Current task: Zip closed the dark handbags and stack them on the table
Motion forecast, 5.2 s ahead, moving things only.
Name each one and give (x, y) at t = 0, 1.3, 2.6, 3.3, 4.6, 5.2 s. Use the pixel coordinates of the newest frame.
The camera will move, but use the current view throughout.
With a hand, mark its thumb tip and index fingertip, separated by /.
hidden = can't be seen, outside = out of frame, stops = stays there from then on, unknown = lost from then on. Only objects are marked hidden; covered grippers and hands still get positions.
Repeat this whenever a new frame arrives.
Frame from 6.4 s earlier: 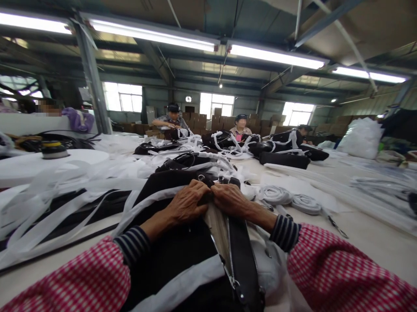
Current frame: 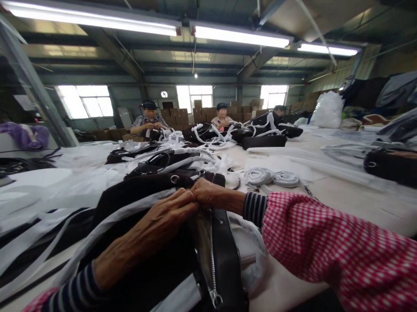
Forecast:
black handbag with beige lining: (173, 251) (178, 256) (178, 247) (170, 227) (172, 235) (174, 233)
left hand: (180, 219)/(197, 218) (202, 223)/(206, 226) (190, 196)/(190, 202) (194, 199)/(191, 203) stops
right hand: (191, 204)/(198, 203) (212, 209)/(212, 213) (206, 205)/(205, 206) (276, 183)/(275, 186) (264, 198)/(263, 199) (289, 197)/(291, 199)

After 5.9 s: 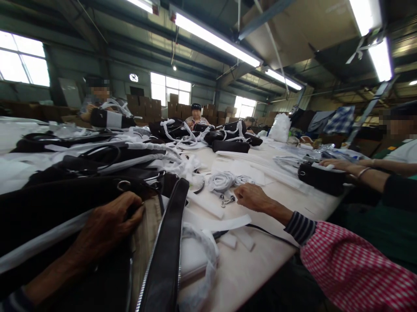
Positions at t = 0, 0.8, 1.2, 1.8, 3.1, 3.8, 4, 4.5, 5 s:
black handbag with beige lining: (104, 256) (104, 253) (105, 253) (104, 253) (98, 283) (97, 285) (99, 283) (99, 280) (105, 275)
small metal clasp: (224, 200) (224, 200) (223, 200) (219, 200) (148, 195) (144, 199) (141, 201) (140, 204) (142, 205)
left hand: (142, 207)/(139, 209) (142, 207)/(139, 209) (142, 206)/(139, 208) (142, 204)/(138, 207) (132, 198)/(128, 208) (135, 199)/(128, 210) (135, 199)/(129, 211) (134, 202)/(134, 210) (133, 208)/(137, 213)
right hand: (242, 199)/(240, 202) (241, 199)/(240, 202) (228, 194)/(223, 195) (224, 196)/(222, 199) (157, 202)/(159, 206) (154, 206)/(155, 208) stops

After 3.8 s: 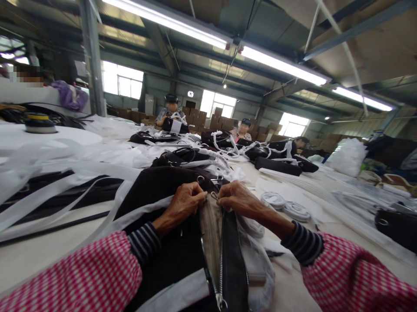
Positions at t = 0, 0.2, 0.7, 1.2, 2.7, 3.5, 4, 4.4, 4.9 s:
small metal clasp: (214, 195) (212, 197) (211, 198) (209, 199) (212, 202) (214, 204) (211, 204) (210, 204) (210, 208)
left hand: (209, 193)/(202, 200) (210, 194)/(203, 201) (209, 196)/(206, 202) (202, 200)/(203, 205) (211, 197)/(211, 199) (212, 199)/(213, 203) (211, 195)/(211, 199) (211, 196)/(211, 199) (210, 199)/(209, 204)
right hand: (220, 203)/(219, 205) (220, 203)/(219, 206) (220, 203)/(219, 206) (218, 203)/(217, 206) (211, 183)/(212, 186) (209, 194)/(210, 198) (210, 191)/(210, 198) (207, 193)/(208, 197) (208, 196)/(211, 201)

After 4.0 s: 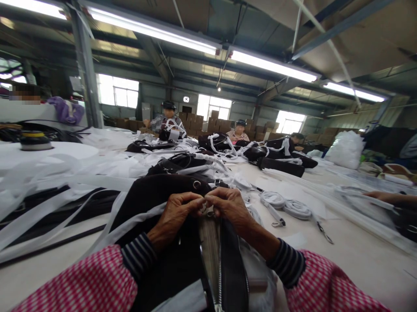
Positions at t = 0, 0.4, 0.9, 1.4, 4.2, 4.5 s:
black handbag with beige lining: (182, 256) (182, 258) (178, 259) (171, 244) (159, 107) (154, 144)
small metal clasp: (208, 209) (207, 210) (207, 213) (228, 207) hidden hidden
left hand: (207, 201)/(208, 205) (207, 201)/(208, 204) (207, 205)/(206, 209) (204, 203)/(206, 202) (110, 82)/(109, 82) (171, 172)/(168, 159)
right hand: (205, 197)/(206, 203) (203, 199)/(205, 203) (204, 202)/(208, 206) (243, 197)/(242, 196) unknown

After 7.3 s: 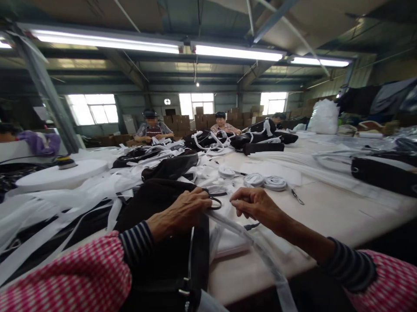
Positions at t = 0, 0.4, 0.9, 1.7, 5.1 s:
black handbag with wrapped handles: (166, 247) (162, 247) (155, 246) (149, 256) (134, 260)
left hand: (201, 208)/(207, 213) (178, 199)/(180, 191) (195, 254)/(214, 237) unknown
right hand: (231, 201)/(231, 203) (211, 202)/(206, 189) (190, 227)/(191, 221) (211, 193)/(207, 199) (185, 217)/(186, 218)

